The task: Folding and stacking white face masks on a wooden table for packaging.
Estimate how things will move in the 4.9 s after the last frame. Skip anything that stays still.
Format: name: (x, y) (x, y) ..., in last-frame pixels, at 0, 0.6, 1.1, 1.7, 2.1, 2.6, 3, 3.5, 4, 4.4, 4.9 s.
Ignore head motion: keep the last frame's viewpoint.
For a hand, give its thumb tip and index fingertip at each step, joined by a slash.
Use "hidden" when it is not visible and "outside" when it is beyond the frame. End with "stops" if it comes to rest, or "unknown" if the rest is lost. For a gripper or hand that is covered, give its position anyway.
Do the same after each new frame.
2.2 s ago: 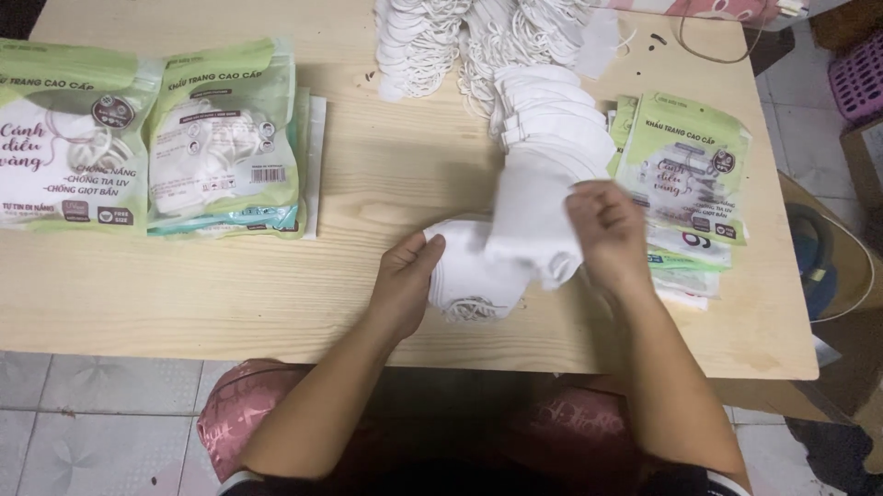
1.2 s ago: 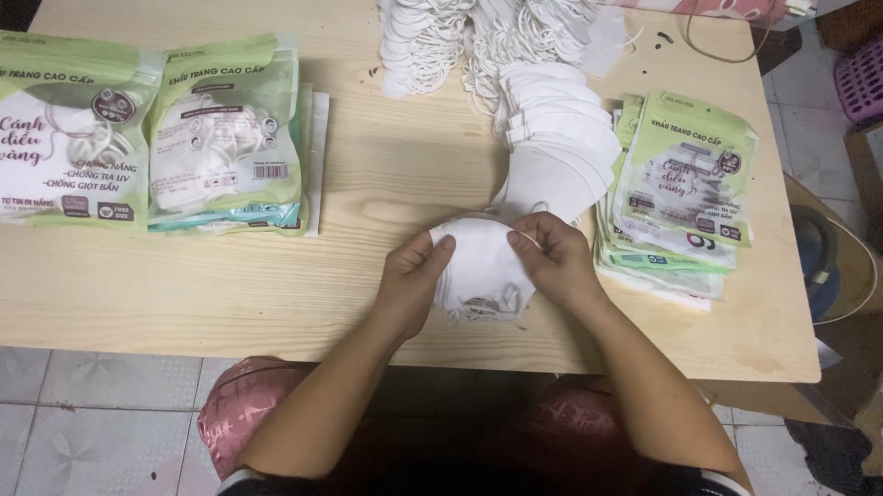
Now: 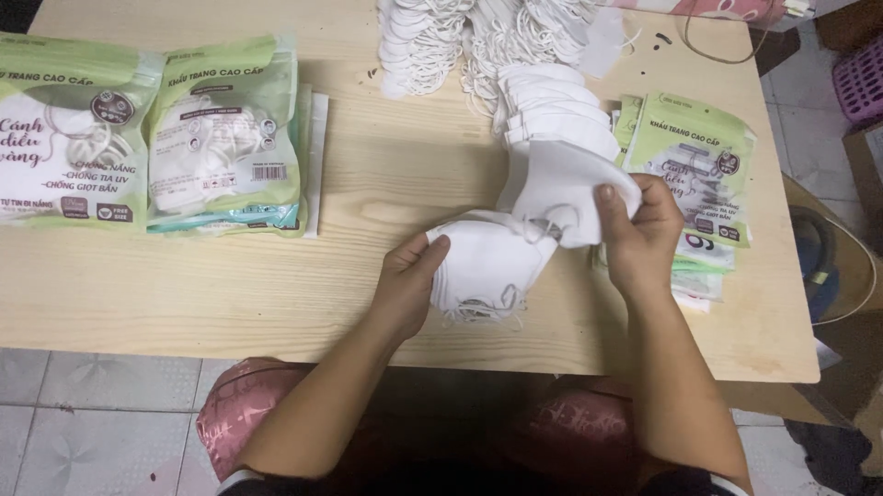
white face mask: (568, 192) (508, 251) (494, 260) (489, 263) hidden hidden hidden hidden hidden hidden hidden
white face mask: hidden hidden hidden (541, 197) (539, 199) (583, 186) (514, 271) (499, 276) (494, 267) hidden hidden
left hand: (445, 237)/(456, 230) (445, 235)/(457, 227) (445, 233)/(459, 224) (449, 242)/(458, 233) (451, 240)/(459, 227) (448, 244)/(456, 231) (456, 245)/(465, 232) (465, 254)/(473, 242) (451, 243)/(458, 231) (451, 242)/(458, 235) (454, 257)/(468, 243)
right hand: (609, 189)/(618, 185) (529, 236)/(536, 236) (514, 243)/(519, 245) (512, 240)/(517, 246) (550, 213)/(575, 179) (612, 187)/(619, 184) (530, 244)/(531, 235) (513, 250)/(514, 242) (558, 202)/(579, 181) (564, 206)/(582, 187) (584, 206)/(598, 194)

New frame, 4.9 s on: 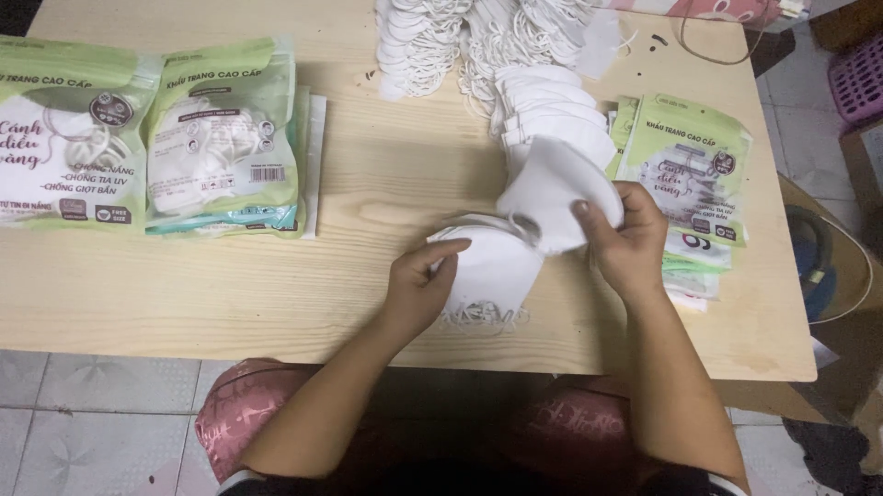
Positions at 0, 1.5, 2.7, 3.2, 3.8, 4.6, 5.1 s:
stack of white face masks: (488, 270) (484, 265) (464, 263) (454, 261) (483, 286) (482, 291) (476, 281)
white face mask: (559, 196) (482, 284) (466, 264) (457, 262) hidden hidden hidden
white face mask: hidden hidden (519, 197) (537, 204) (495, 286) (489, 292) (478, 281)
left hand: (452, 258)/(465, 243) (458, 237)/(467, 233) (434, 233)/(452, 238) (421, 235)/(437, 233) (446, 247)/(468, 251) (445, 258)/(467, 258) (440, 252)/(457, 249)
right hand: (581, 207)/(595, 194) (488, 267)/(497, 205) (539, 198)/(544, 175) (573, 186)/(568, 182) (509, 249)/(504, 241) (498, 253)/(494, 245) (539, 217)/(560, 184)

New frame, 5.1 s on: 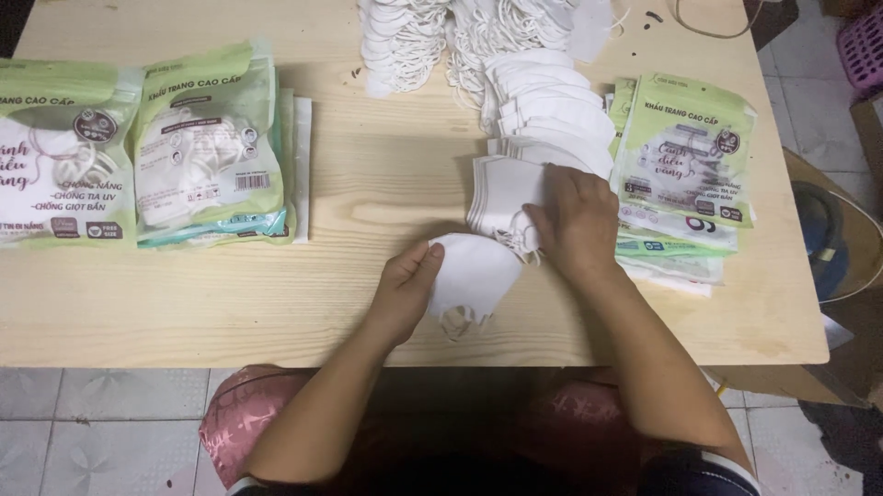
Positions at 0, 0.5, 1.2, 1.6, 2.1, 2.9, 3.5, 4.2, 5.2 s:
white face mask: (516, 196) (536, 190) (480, 266) (471, 266) hidden hidden hidden hidden hidden
white face mask: hidden hidden hidden (519, 192) (519, 192) (496, 263) (476, 274) hidden hidden
white face mask: hidden hidden hidden hidden hidden hidden (520, 192) (519, 197) (525, 243)
left hand: (433, 249)/(451, 245) (419, 238)/(437, 234) (419, 236)/(438, 230) (423, 241)/(438, 233) (421, 243)/(434, 233) (423, 240)/(436, 230) (433, 247)/(447, 238) (430, 243)/(442, 233) (427, 245)/(437, 235)
right hand: (532, 208)/(552, 173) (566, 191)/(565, 185) (493, 238)/(495, 237) (497, 231)/(500, 224) (528, 213)/(548, 170) (511, 235)/(509, 228) (490, 239)/(489, 233) (533, 213)/(552, 170) (540, 214)/(542, 200)

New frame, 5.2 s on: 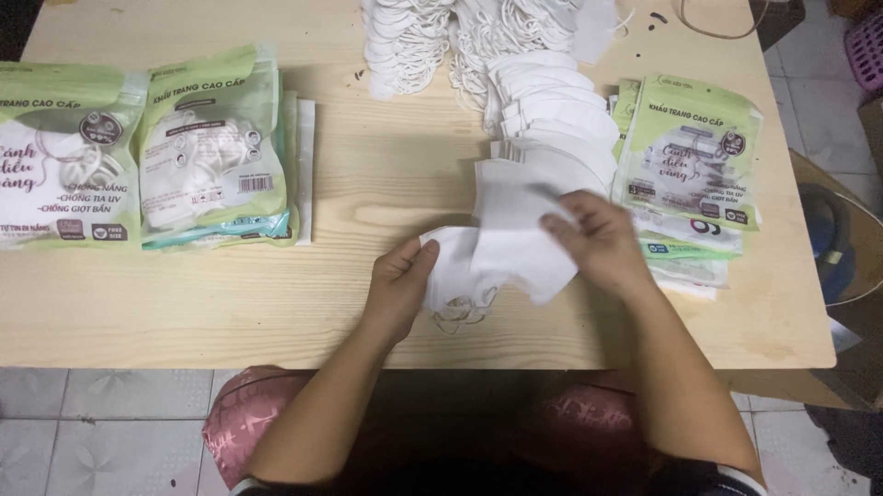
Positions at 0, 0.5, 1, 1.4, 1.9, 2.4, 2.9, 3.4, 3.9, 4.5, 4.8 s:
stack of white face masks: (458, 274) (476, 274) (475, 275) (474, 276) (474, 277) (468, 272) (471, 273) (472, 273) (468, 273) (464, 273) (453, 270)
white face mask: (527, 245) (483, 273) hidden hidden hidden hidden hidden hidden hidden hidden hidden
white face mask: hidden (521, 195) (521, 195) (521, 195) (519, 200) (555, 190) (493, 268) (475, 272) hidden hidden hidden
white face mask: hidden hidden hidden hidden hidden hidden hidden hidden (523, 196) (526, 205) (521, 236)
left hand: (429, 246)/(439, 237) (435, 244)/(447, 236) (434, 250)/(444, 239) (438, 251)/(448, 239) (436, 253)/(446, 242) (433, 247)/(442, 238) (433, 244)/(443, 235) (439, 249)/(448, 238) (442, 262)/(432, 226) (436, 261)/(448, 247) (435, 248)/(446, 238)
right hand: (542, 216)/(544, 202) (496, 250)/(495, 248) (526, 210)/(549, 195) (537, 213)/(556, 183) (538, 220)/(553, 184) (602, 184)/(610, 182) (507, 244)/(509, 242) (493, 249)/(507, 226) (483, 248)/(487, 231) (550, 197)/(555, 187) (551, 208)/(560, 186)

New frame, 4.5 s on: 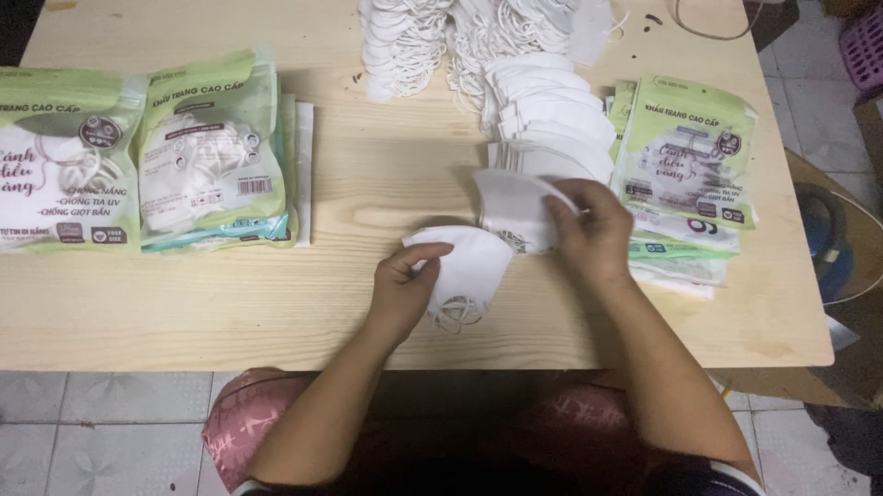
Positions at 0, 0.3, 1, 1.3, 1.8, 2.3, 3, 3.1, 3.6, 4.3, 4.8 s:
stack of white face masks: (464, 273) (452, 270) (473, 270) (465, 272) (450, 272) (474, 272) (482, 279) stops
white face mask: (524, 205) (519, 236) (485, 264) (486, 254) (511, 241) (486, 267) (486, 277) hidden hidden hidden hidden
white face mask: hidden hidden hidden hidden hidden (551, 185) (551, 185) (548, 182) (529, 234) (485, 280) hidden
left hand: (435, 261)/(447, 247) (434, 248)/(445, 238) (440, 248)/(453, 241) (432, 247)/(449, 247) (428, 244)/(442, 246) (434, 249)/(448, 251) (439, 256)/(447, 253) (448, 256)/(453, 254) (446, 262)/(461, 251) (438, 256)/(447, 252) (442, 255)/(454, 254)
right hand: (549, 197)/(553, 187) (549, 208)/(558, 186) (510, 232)/(516, 229) (515, 229)/(521, 226) (550, 217)/(556, 209) (515, 235)/(518, 233) (563, 200)/(583, 176) (565, 197)/(579, 184) (549, 222)/(562, 196) (516, 232)/(519, 218) (555, 204)/(573, 175)

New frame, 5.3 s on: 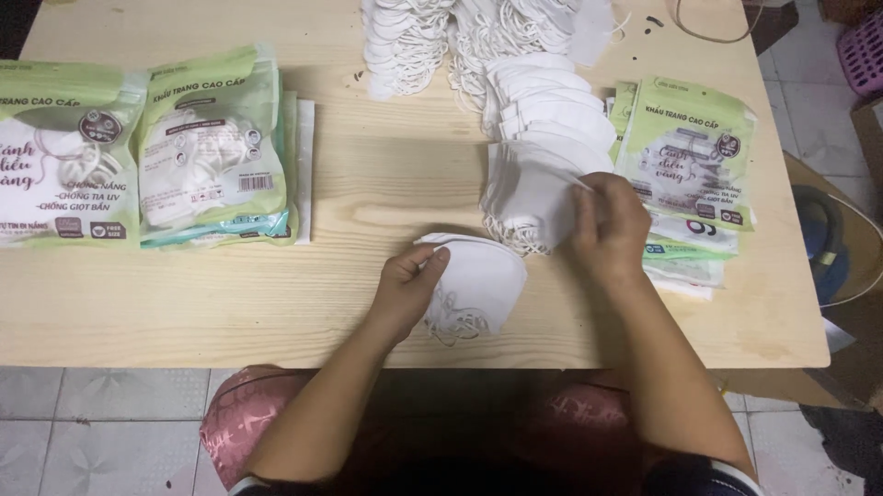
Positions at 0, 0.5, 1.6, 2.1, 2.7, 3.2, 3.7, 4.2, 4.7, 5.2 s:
white face mask: (552, 190) (497, 279) (487, 281) hidden hidden hidden hidden hidden hidden hidden
white face mask: hidden (555, 184) (544, 188) (540, 221) (488, 282) (485, 285) hidden hidden hidden hidden
white face mask: hidden hidden hidden hidden (548, 191) (548, 191) (548, 191) (548, 191) (542, 197) (545, 220)
right hand: (579, 189)/(581, 184) (507, 250)/(506, 242) (554, 212)/(576, 172) (551, 223)/(558, 211) (490, 269)/(496, 261) unknown

